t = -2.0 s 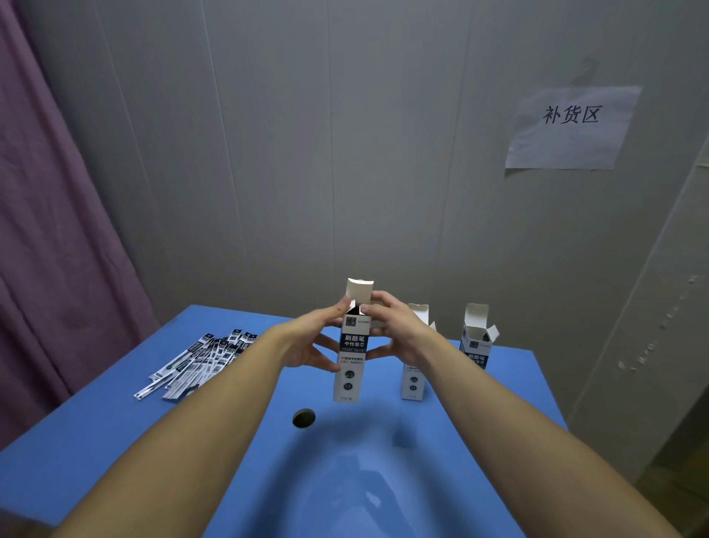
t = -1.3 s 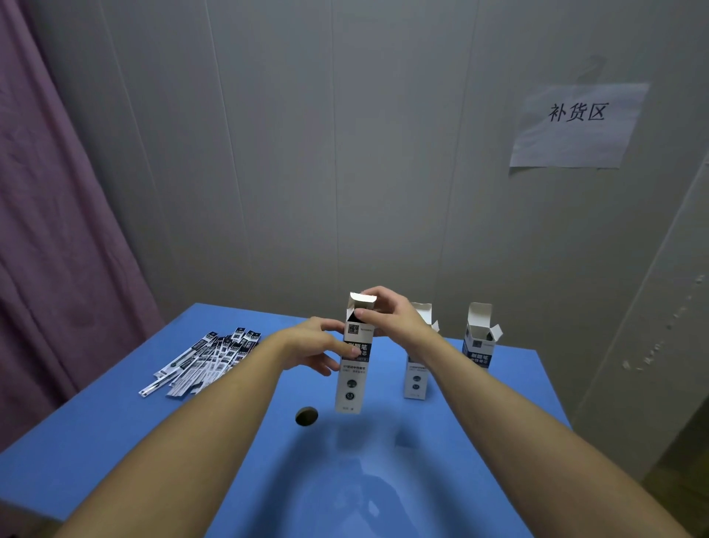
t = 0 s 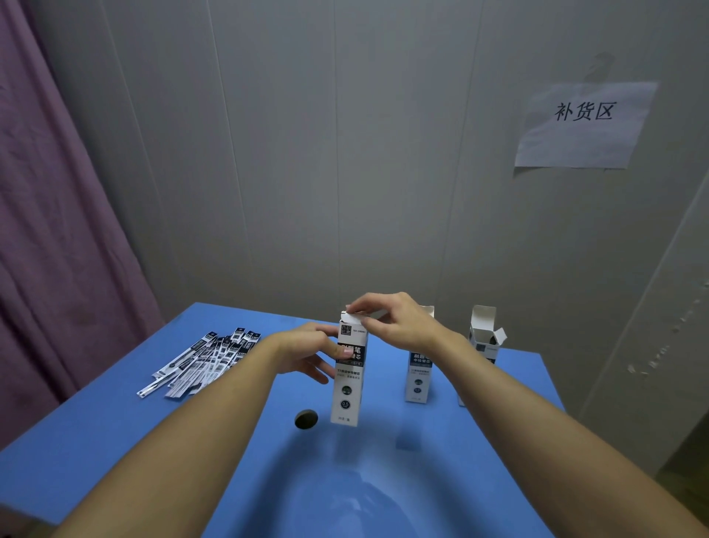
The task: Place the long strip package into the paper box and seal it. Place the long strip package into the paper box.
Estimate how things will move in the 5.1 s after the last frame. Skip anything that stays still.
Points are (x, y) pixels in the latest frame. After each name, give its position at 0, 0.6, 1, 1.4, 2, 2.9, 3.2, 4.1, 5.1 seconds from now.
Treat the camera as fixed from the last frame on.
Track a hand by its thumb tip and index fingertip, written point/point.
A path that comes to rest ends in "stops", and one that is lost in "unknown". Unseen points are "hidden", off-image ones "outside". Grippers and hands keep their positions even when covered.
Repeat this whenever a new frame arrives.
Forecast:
white and black paper box: (349, 371) (348, 368) (350, 367) (358, 347) (370, 360) (363, 363) stops
bunch of long strip packages: hidden hidden hidden hidden hidden hidden hidden (150, 354) (180, 346)
left hand: (347, 354)/(358, 343) (348, 351)/(355, 340) (350, 351)/(356, 339) (324, 355)/(325, 332) (273, 389)/(272, 372) (165, 424)/(159, 407) (109, 446)/(107, 428) (124, 389)/(134, 378) (174, 358)/(172, 355)
right hand: (365, 318)/(350, 311) (359, 316)/(349, 311) (358, 335)/(348, 318) (364, 333)/(358, 315) (375, 346)/(377, 314) (292, 399)/(287, 382) (246, 405)/(246, 394) (201, 375)/(208, 366) (221, 346)/(227, 335)

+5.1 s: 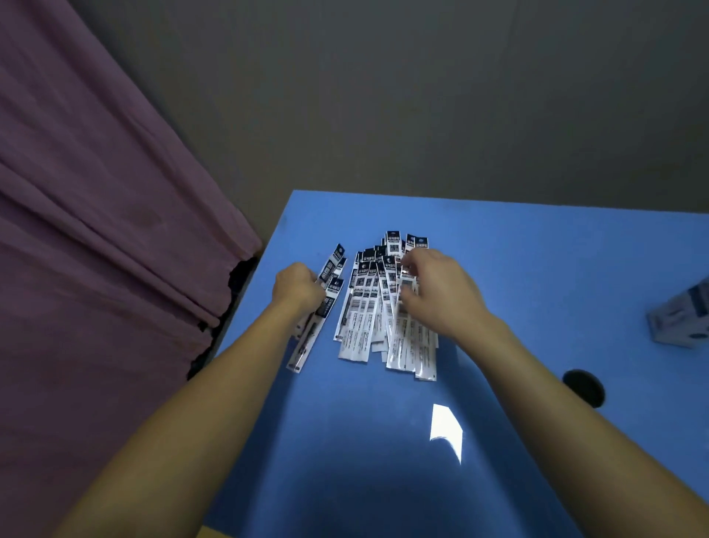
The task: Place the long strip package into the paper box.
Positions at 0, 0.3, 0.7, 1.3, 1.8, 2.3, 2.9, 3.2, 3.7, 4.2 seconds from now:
bunch of long strip packages: (325, 277) (311, 283) (301, 288) (305, 291) (294, 290) (279, 298) (310, 300) (400, 355) (648, 462) outside
left hand: (316, 291)/(315, 289) (305, 294)/(302, 288) (303, 302)/(292, 296) (303, 305)/(293, 301) (301, 295)/(289, 283) (282, 304)/(269, 300) (310, 300)/(292, 314) (374, 361)/(364, 378) (611, 459)/(612, 485) outside
right hand: (408, 284)/(405, 261) (400, 283)/(397, 261) (393, 282)/(389, 260) (383, 287)/(377, 266) (379, 293)/(372, 273) (372, 305)/(369, 296) (454, 346)/(466, 323) (603, 447)/(618, 429) outside outside

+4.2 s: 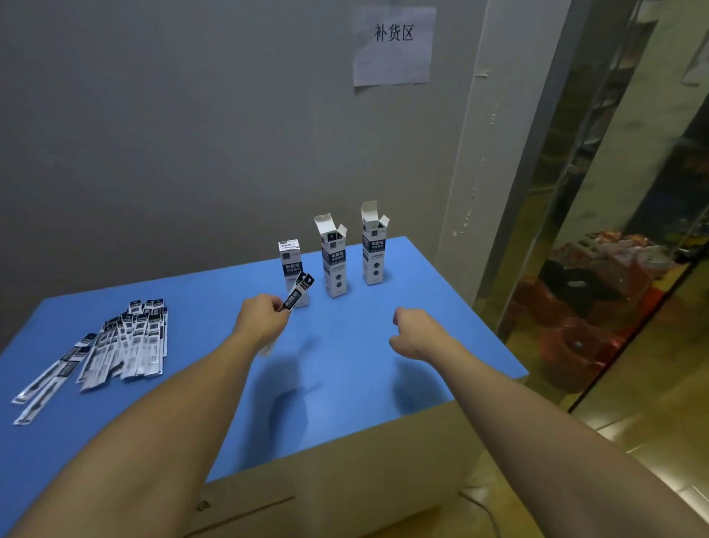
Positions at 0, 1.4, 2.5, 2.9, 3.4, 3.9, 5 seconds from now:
white and black paper box: (335, 262) (332, 261) (328, 306) (330, 308) (332, 309) (330, 309) (319, 300)
bunch of long strip packages: (286, 307) (277, 290) (317, 250) (319, 272) (331, 296) hidden hidden
left hand: (280, 313)/(280, 324) (279, 291)/(279, 295) (325, 263)/(326, 250) (330, 277)/(322, 269) (336, 301)/(331, 279) (301, 293)/(289, 284) (194, 405)/(170, 398)
right hand: (399, 336)/(401, 325) (330, 266)/(331, 250) (333, 320)/(325, 295) (337, 326)/(330, 300) (338, 326)/(329, 300) (332, 319)/(326, 295) (297, 362)/(292, 349)

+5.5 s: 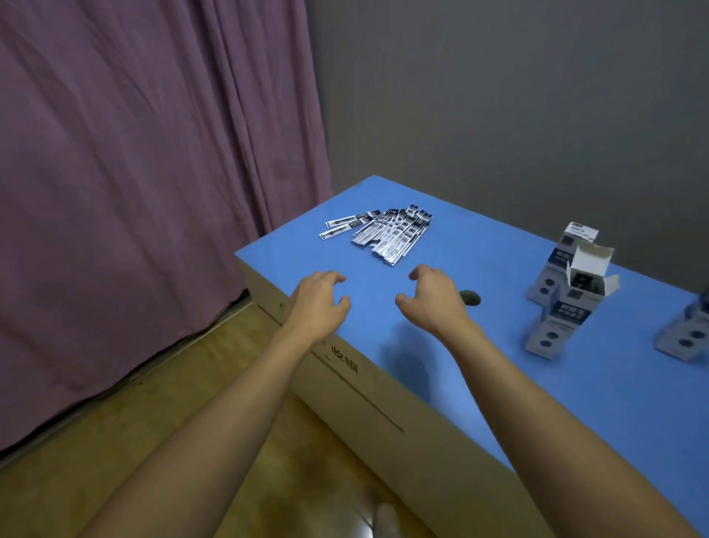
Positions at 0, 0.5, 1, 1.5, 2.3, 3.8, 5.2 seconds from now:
white and black paper box: (569, 311) (569, 311) (569, 311) (569, 311) (569, 311) (566, 311) (602, 304)
bunch of long strip packages: (349, 223) (349, 223) (356, 217) (354, 220) (352, 210) (541, 223) (628, 233)
left hand: (345, 294)/(342, 277) (338, 242)/(337, 234) (340, 221)/(342, 218) (343, 226)/(342, 224) (351, 212)/(347, 215) (546, 242)/(553, 238) (638, 255)/(654, 241)
right hand: (403, 293)/(415, 274) (395, 255)/(404, 245) (398, 239)/(406, 231) (391, 234)/(401, 225) (392, 245)/(402, 234) (560, 316)/(581, 289) (590, 312)/(615, 285)

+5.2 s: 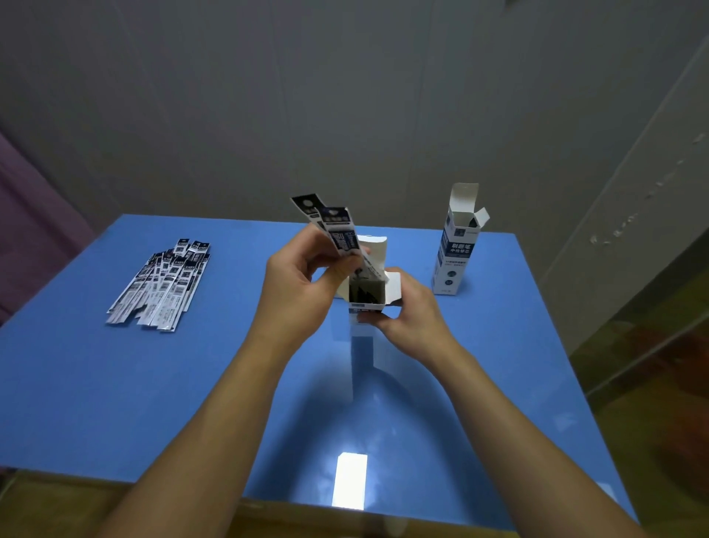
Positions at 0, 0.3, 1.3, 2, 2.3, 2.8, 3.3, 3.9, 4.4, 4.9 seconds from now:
left hand: (355, 260)/(355, 246) (349, 262)/(357, 248) (316, 290)/(333, 271) (252, 346)/(255, 325) (140, 391)/(140, 371) outside outside (29, 313)/(41, 312) (130, 286)/(119, 287) (103, 295)/(99, 297)
right hand: (360, 313)/(368, 278) (362, 316)/(368, 281) (356, 309)/(371, 283) (368, 388)/(370, 385) (253, 379)/(262, 347) (81, 426)/(100, 388) (26, 360)/(47, 335) (101, 302)/(115, 288) (152, 292)/(164, 278) (155, 294)/(170, 279)

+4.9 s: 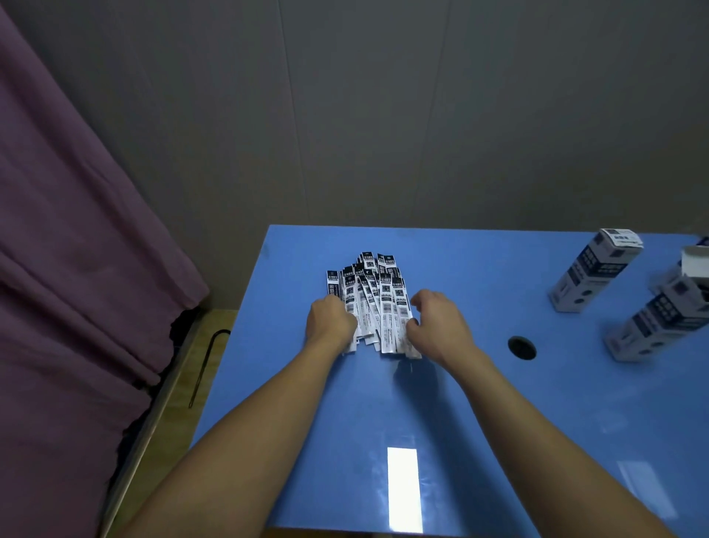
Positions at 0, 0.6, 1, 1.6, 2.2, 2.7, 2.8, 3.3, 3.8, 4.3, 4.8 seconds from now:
white and black paper box: (661, 315) (661, 315) (661, 315) (661, 315) (661, 315) (661, 315) (665, 318) (682, 304) (700, 296) outside outside
long strip package: (336, 305) (336, 291) (413, 290) (556, 333) (609, 332) (599, 305) (598, 307) (625, 282) outside outside outside
left hand: (336, 322)/(340, 325) (329, 304)/(332, 308) (404, 300)/(404, 301) (549, 339)/(550, 343) (609, 338)/(607, 337) (603, 312)/(598, 309) (601, 311)/(598, 309) (628, 294)/(633, 285) outside outside outside
right hand: (416, 320)/(416, 302) (414, 321)/(415, 304) (470, 363)/(478, 346) (672, 452)/(684, 430) outside (685, 355)/(694, 320) (674, 345)/(681, 308) (684, 328)/(688, 295) (708, 321)/(708, 287) outside outside

